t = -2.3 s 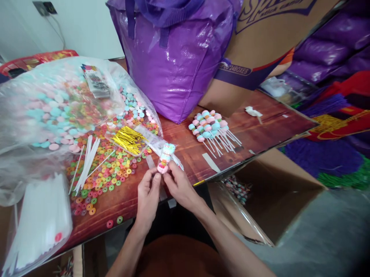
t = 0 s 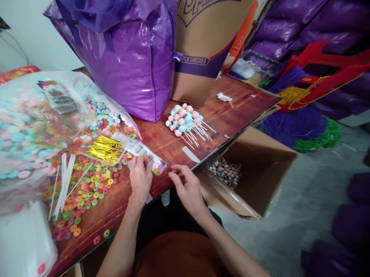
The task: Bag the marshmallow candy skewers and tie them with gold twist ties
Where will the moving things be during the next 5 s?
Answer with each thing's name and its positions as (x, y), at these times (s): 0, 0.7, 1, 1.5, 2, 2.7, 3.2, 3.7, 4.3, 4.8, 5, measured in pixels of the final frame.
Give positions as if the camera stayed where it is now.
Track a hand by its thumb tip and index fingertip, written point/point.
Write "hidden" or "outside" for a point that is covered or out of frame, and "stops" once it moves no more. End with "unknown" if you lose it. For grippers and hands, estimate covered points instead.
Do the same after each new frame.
marshmallow skewer: hidden hidden hidden hidden hidden (154, 145) (154, 141) (157, 151) (162, 174) (156, 181) (154, 179)
clear printed candy bag: (149, 158) (145, 159) (145, 165) (147, 166) (145, 165) (145, 163) (141, 165) (136, 164) (136, 167) (138, 173) (136, 172)
pile of marshmallow skewers: (185, 121) (185, 121) (185, 121) (185, 121) (182, 121) (162, 136) (169, 133) stops
left hand: (151, 161)/(150, 161) (146, 166)/(145, 172) (140, 165)/(142, 163) (141, 164)/(136, 164) (137, 163)/(132, 163) (134, 161)/(130, 164) (126, 162)/(126, 162) (123, 163)/(124, 164) (125, 162)/(127, 164) (130, 164)/(132, 165) (125, 164)/(129, 168)
right hand: (172, 173)/(170, 170) (152, 163)/(155, 167) (150, 168)/(155, 174) (160, 163)/(168, 178) (192, 103)/(193, 109) (168, 121)/(168, 117) (162, 153)/(160, 154) (180, 172)/(177, 176) (195, 188)/(191, 192) (184, 189)/(184, 197) (182, 188)/(181, 196)

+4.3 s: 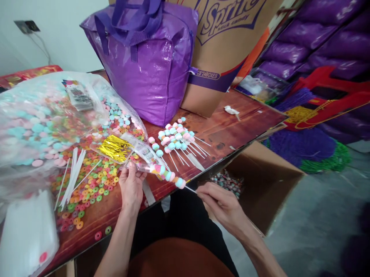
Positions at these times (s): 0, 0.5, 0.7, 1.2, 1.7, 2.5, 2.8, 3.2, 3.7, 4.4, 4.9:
marshmallow skewer: (168, 176) (161, 183) (160, 181) (158, 181) (157, 177) (150, 170) (146, 165) (113, 175) (100, 173) (104, 172) (139, 168)
clear printed candy bag: (144, 167) (145, 173) (143, 172) (148, 172) (150, 169) (149, 169) (146, 166) (113, 176) (100, 173) (104, 172) (139, 168)
gold twist tie: hidden hidden hidden hidden hidden hidden hidden hidden (121, 144) (118, 146) (136, 182)
left hand: (134, 161)/(135, 163) (139, 164)/(139, 165) (133, 163)/(136, 167) (146, 166)/(149, 167) (153, 168)/(159, 172) (154, 170)/(159, 172) (156, 175)/(162, 177) (124, 187)/(130, 180) (105, 184)/(108, 187) (106, 185)/(111, 186) (136, 183)/(135, 183)
right hand: (200, 194)/(196, 197) (189, 194)/(188, 202) (187, 193)/(185, 200) (179, 200)/(178, 207) (170, 193)/(172, 204) (165, 193)/(170, 207) (160, 190)/(163, 204) (127, 182)/(132, 200) (122, 147)/(121, 147) (126, 149)/(122, 147) (137, 181)/(143, 187)

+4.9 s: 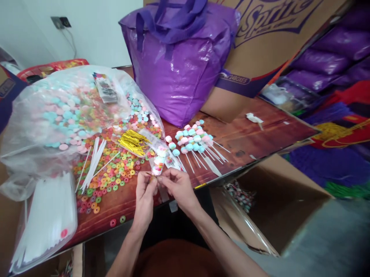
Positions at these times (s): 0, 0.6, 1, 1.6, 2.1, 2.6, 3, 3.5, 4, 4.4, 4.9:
marshmallow skewer: (159, 163) (166, 174) (173, 170) (167, 159) (177, 160) (184, 177) (196, 166) hidden hidden hidden hidden
clear printed candy bag: (159, 163) (166, 174) (173, 170) (167, 159) (177, 160) (184, 177) (196, 166) hidden hidden hidden hidden
clear printed candy bag: hidden hidden hidden hidden hidden hidden hidden (171, 158) (173, 163) (170, 169) (163, 174)
gold twist tie: (156, 176) hidden hidden (166, 173) (176, 177) (185, 184) (203, 186) hidden hidden hidden hidden
left hand: (156, 177)/(153, 177) (160, 179)/(160, 184) (167, 179)/(167, 180) (169, 175)/(164, 176) (171, 169)/(178, 171) (185, 184)/(186, 190) (206, 187)/(206, 192) (176, 162)/(176, 166) (167, 168)/(165, 172) (168, 168)/(165, 168) (158, 170)/(152, 174)
right hand: (157, 176)/(162, 182) (168, 183)/(169, 189) (173, 181)/(168, 182) (172, 180)/(163, 178) (182, 177)/(179, 184) (193, 183)/(187, 190) (203, 195)/(201, 204) (227, 182)/(220, 179) (177, 171)/(176, 175) (178, 176)/(178, 181) (176, 170)/(186, 184)

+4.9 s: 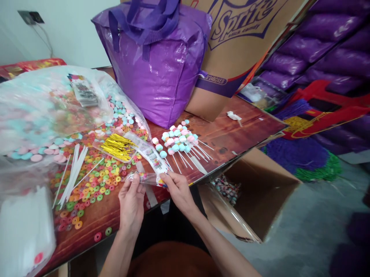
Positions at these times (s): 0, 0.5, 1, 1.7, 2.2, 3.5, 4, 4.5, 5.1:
marshmallow skewer: (159, 148) (160, 149) (170, 174) (170, 183) (162, 184) (135, 171) (97, 184) (95, 176) (93, 169)
clear printed candy bag: (149, 178) (140, 174) (139, 169) (145, 173) (152, 177) (135, 171) (96, 184) (93, 176) (90, 169)
left hand: (142, 175)/(137, 180) (127, 169)/(127, 174) (125, 169)/(128, 169) (133, 166)/(132, 171) (146, 170)/(146, 173) (146, 182)/(153, 181) (110, 192)/(115, 188) (95, 189)/(100, 200) (98, 182)/(99, 185)
right hand: (162, 173)/(172, 187) (168, 158)/(168, 158) (187, 187)/(184, 188) (192, 194)/(187, 195) (175, 192)/(178, 201) (152, 193)/(155, 203) (132, 193)/(138, 207) (124, 145)/(121, 145) (126, 146)/(121, 145)

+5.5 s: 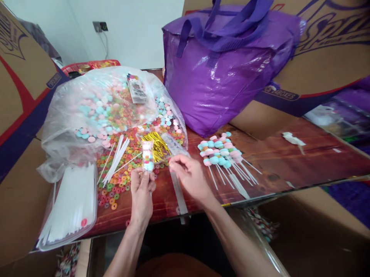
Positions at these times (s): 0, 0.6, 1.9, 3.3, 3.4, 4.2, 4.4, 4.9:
marshmallow skewer: (148, 157) (175, 163) (188, 168) (210, 180) (220, 187) hidden hidden hidden
clear printed candy bag: (148, 157) (175, 163) (188, 168) (210, 180) (220, 187) hidden hidden hidden
clear printed candy bag: hidden hidden hidden hidden hidden (199, 176) (200, 177) (191, 181)
gold twist tie: (164, 161) (171, 177) (185, 184) (222, 198) (234, 209) hidden hidden hidden
left hand: (151, 171)/(146, 172) (172, 176)/(168, 183) (189, 185)/(182, 185) (223, 198)/(221, 208) (232, 205)/(230, 213) (207, 180)/(200, 182) (196, 179)/(193, 185) (193, 178)/(186, 176)
right hand: (172, 163)/(169, 169) (179, 180)/(175, 186) (193, 190)/(185, 188) (230, 214)/(219, 206) (240, 219)/(231, 218) (201, 196)/(201, 192) (207, 187)/(207, 195) (212, 188)/(216, 205)

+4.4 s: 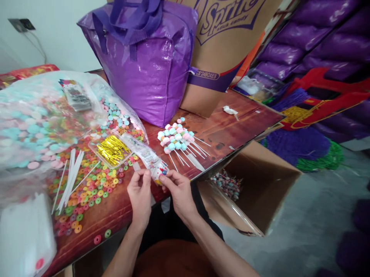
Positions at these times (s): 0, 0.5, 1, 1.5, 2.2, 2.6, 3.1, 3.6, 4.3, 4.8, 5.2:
marshmallow skewer: (168, 141) (168, 141) (168, 141) (168, 142) (162, 173) (161, 180) (159, 180) (155, 181) (150, 179) (144, 184) (144, 179)
clear printed candy bag: (154, 169) (145, 175) (148, 175) (141, 171) (137, 169) (136, 174) (136, 175) (137, 176) (137, 172) (133, 174) (134, 170)
left hand: (149, 172)/(150, 178) (146, 172)/(142, 172) (143, 172)/(139, 174) (130, 167)/(130, 170) (124, 167)/(127, 170) (125, 169)/(125, 172) (127, 169)/(128, 173) (129, 170)/(130, 172) (137, 170)/(139, 169) (132, 168)/(136, 167) (136, 169)/(140, 169)
right hand: (160, 176)/(163, 183) (162, 176)/(169, 189) (164, 172)/(170, 187) (178, 153)/(177, 154) (188, 183)/(184, 185) (186, 184)/(183, 190) (183, 184)/(182, 190) (179, 186)/(177, 192) (170, 188)/(172, 197) (164, 193)/(167, 204) (160, 191)/(162, 199)

